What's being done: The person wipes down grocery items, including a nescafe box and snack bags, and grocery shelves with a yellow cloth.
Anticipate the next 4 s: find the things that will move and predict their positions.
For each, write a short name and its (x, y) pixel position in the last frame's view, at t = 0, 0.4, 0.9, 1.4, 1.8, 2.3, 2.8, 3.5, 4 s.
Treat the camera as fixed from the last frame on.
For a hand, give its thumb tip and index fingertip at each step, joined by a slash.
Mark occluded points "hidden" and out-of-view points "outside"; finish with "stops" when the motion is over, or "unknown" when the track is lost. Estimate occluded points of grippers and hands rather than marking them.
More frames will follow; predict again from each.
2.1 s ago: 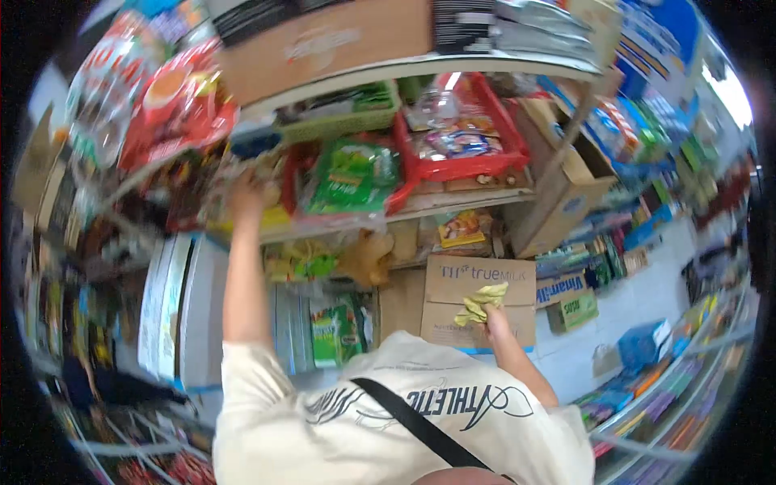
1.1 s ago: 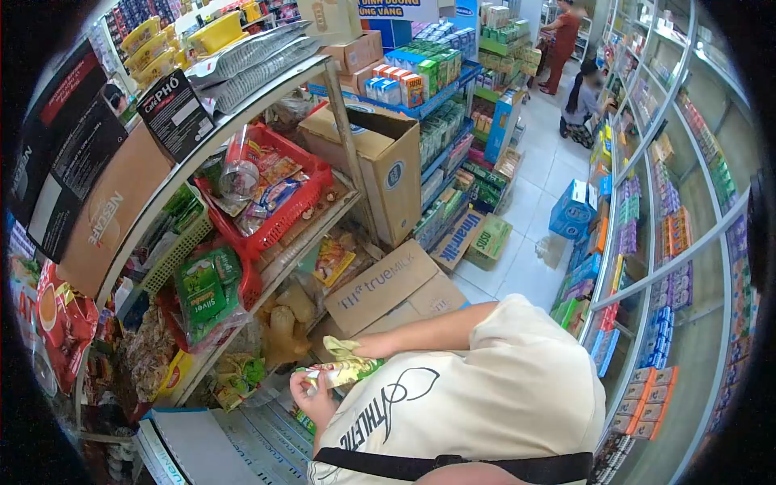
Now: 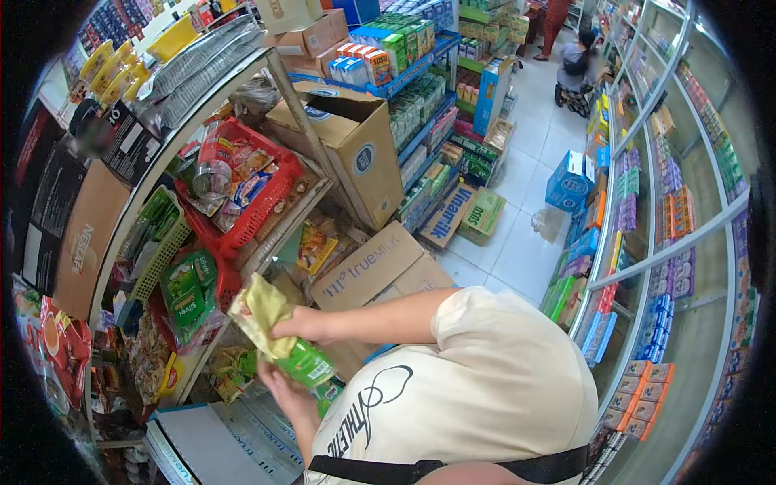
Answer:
yellow cloth: (263, 313) (295, 375) (289, 353) (261, 346) (284, 360) (285, 348) (279, 314) (318, 289) (350, 286)
green and cream food packet: (295, 355) (263, 343) (269, 334) (302, 367) (297, 359) (293, 351) (300, 351) (176, 428) (139, 380)
left hand: (270, 373)/(261, 355) (274, 369)/(299, 353) (278, 366)/(299, 348) (286, 360)/(311, 347) (290, 374)/(319, 367) (301, 356)/(314, 350) (326, 358)/(303, 344) (197, 415)/(183, 409) (158, 357)/(152, 369)
right hand: (270, 335)/(261, 332) (314, 386)/(275, 369) (308, 361)/(272, 351) (285, 360)/(251, 352) (303, 374)/(288, 367) (298, 351)/(278, 336) (286, 327)/(275, 306) (313, 281)/(313, 280) (346, 277)/(345, 277)

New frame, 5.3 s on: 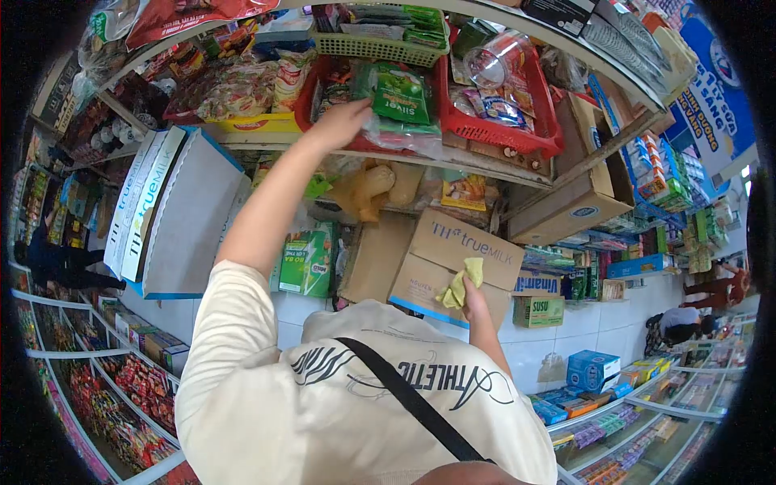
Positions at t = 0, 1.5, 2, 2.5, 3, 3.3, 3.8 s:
yellow cloth: (461, 284) (464, 285) (436, 243) (397, 266) (406, 268) (416, 255) (419, 266)
orange sachet: hidden (346, 130) (394, 276) (401, 248) (412, 258) (411, 267) (417, 272)
left hand: (370, 112)/(368, 102) (287, 109)/(297, 104) (376, 261)/(376, 249) (372, 245)/(382, 244) (385, 245)/(406, 238) (387, 250)/(409, 240) (394, 257)/(413, 244)
right hand: (465, 277)/(461, 276) (461, 288)/(461, 283) (447, 258)/(458, 234) (386, 293)/(384, 271) (391, 292)/(391, 271) (415, 254)/(417, 240) (408, 283)/(409, 264)

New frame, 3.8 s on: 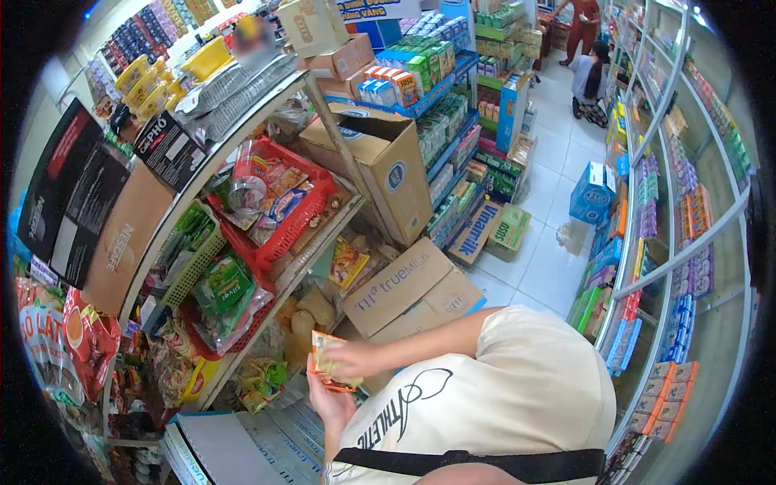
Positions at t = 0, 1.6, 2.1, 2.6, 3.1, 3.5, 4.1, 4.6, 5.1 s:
yellow cloth: (327, 360) (356, 332) (347, 366) (313, 373) (313, 396) (310, 352) (316, 363) (326, 353) (334, 372)
orange sachet: (333, 363) (325, 367) (324, 347) (309, 385) (318, 384) (322, 379) (331, 382) stops
left hand: (307, 373)/(312, 352) (309, 375)/(303, 357) (313, 361)/(317, 349) (313, 376)/(322, 363) (308, 385)/(328, 361) (311, 380)/(329, 355) (312, 384)/(329, 359) stops
right hand: (333, 376)/(322, 365) (327, 319)/(318, 338) (318, 344)/(310, 339) (317, 384)/(305, 370) (317, 400)/(302, 390) (316, 364)/(306, 352) (323, 371)/(312, 363) (328, 366)/(318, 354) (336, 380)/(326, 371)

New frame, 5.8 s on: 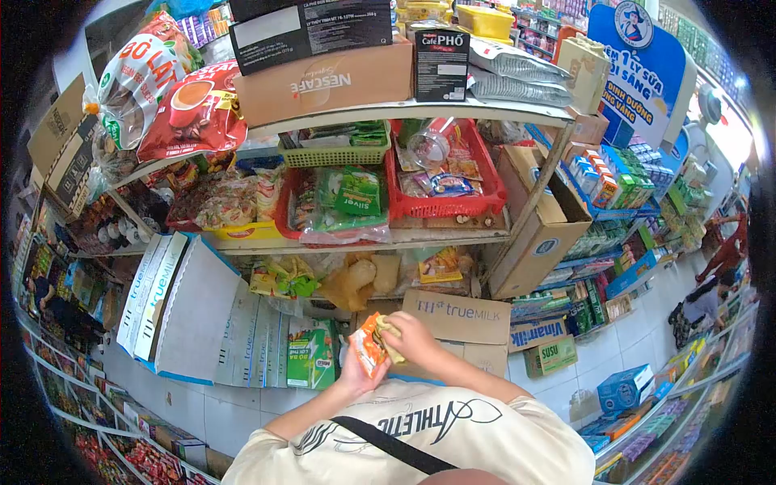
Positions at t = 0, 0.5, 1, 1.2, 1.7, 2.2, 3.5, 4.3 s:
yellow cloth: (390, 336) (386, 331) (406, 342) (407, 336) (395, 337) (383, 349) (409, 349) (442, 338)
orange sachet: (370, 344) (367, 347) (373, 355) (375, 356) (378, 349) hidden (388, 347) (295, 194)
left hand: (355, 334)/(374, 329) (351, 338)/(374, 332) (359, 338)/(388, 335) (371, 344)/(391, 325) (384, 348)/(386, 346) (375, 350)/(375, 346) (378, 352)/(378, 347) (292, 215)/(284, 213)
right hand: (379, 337)/(381, 325) (377, 330)/(381, 317) (390, 339)/(391, 317) (393, 339)/(396, 314) (389, 351)/(388, 326) (385, 362)/(378, 338) (406, 355)/(401, 336) (438, 337)/(442, 322)

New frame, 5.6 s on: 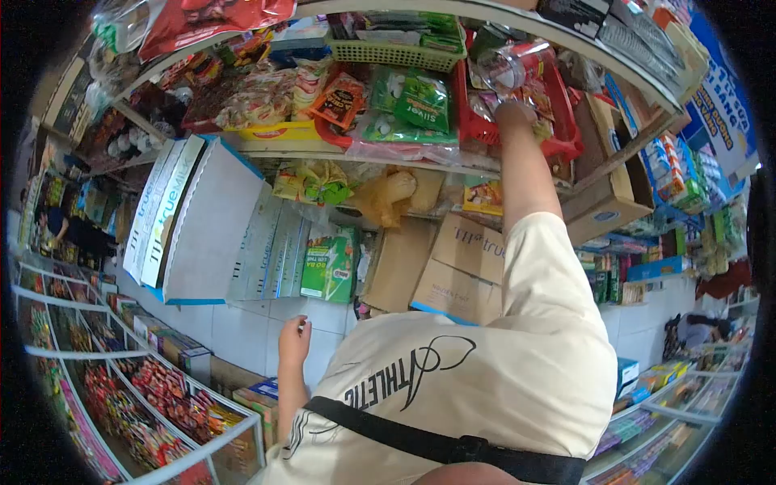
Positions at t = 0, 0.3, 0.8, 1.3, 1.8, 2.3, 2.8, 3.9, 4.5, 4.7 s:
yellow cloth: hidden hidden (539, 200) (502, 297) (487, 306) (440, 253) (460, 258) (456, 251) (481, 274) (482, 273)
pink sachet: hidden hidden (517, 126) (477, 252) (443, 292) (401, 283) (440, 274) (446, 287) (450, 282) (461, 279)
left hand: (308, 323)/(305, 317) (322, 325)/(320, 319) (359, 321)/(357, 319) (361, 284)/(360, 288) (415, 285)/(427, 272) (400, 282)/(400, 264) (432, 271)/(451, 261) (431, 277)/(454, 267) (434, 271)/(460, 262) (444, 265)/(472, 258)
right hand: (502, 111)/(510, 110) (505, 104)/(513, 103) (554, 160)/(539, 158) (503, 269)/(497, 269) (478, 283)/(472, 286) (449, 259)/(453, 241) (458, 271)/(458, 251) (455, 269)/(452, 249) (474, 307)/(470, 285) (474, 306)/(471, 281)

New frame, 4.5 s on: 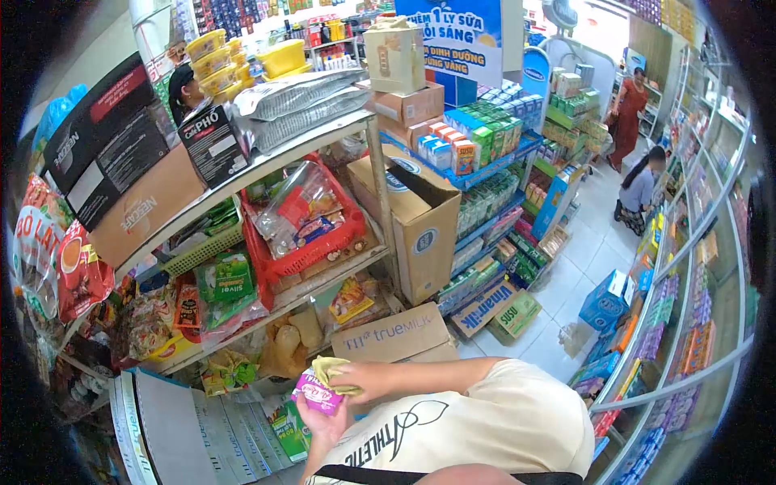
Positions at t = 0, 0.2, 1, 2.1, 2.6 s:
yellow cloth: (333, 372) (338, 370) (328, 366) (375, 371) hidden
pink sachet: (319, 392) (321, 385) (321, 382) (327, 377) (302, 223)
left hand: (300, 391)/(316, 373) (297, 384)/(320, 366) (324, 388)/(327, 379) (317, 389)/(330, 376) (333, 392)/(339, 388)
right hand: (350, 397)/(331, 385) (354, 395)/(332, 381) (336, 379)/(325, 358) (353, 365)/(348, 363) (322, 242)/(316, 226)

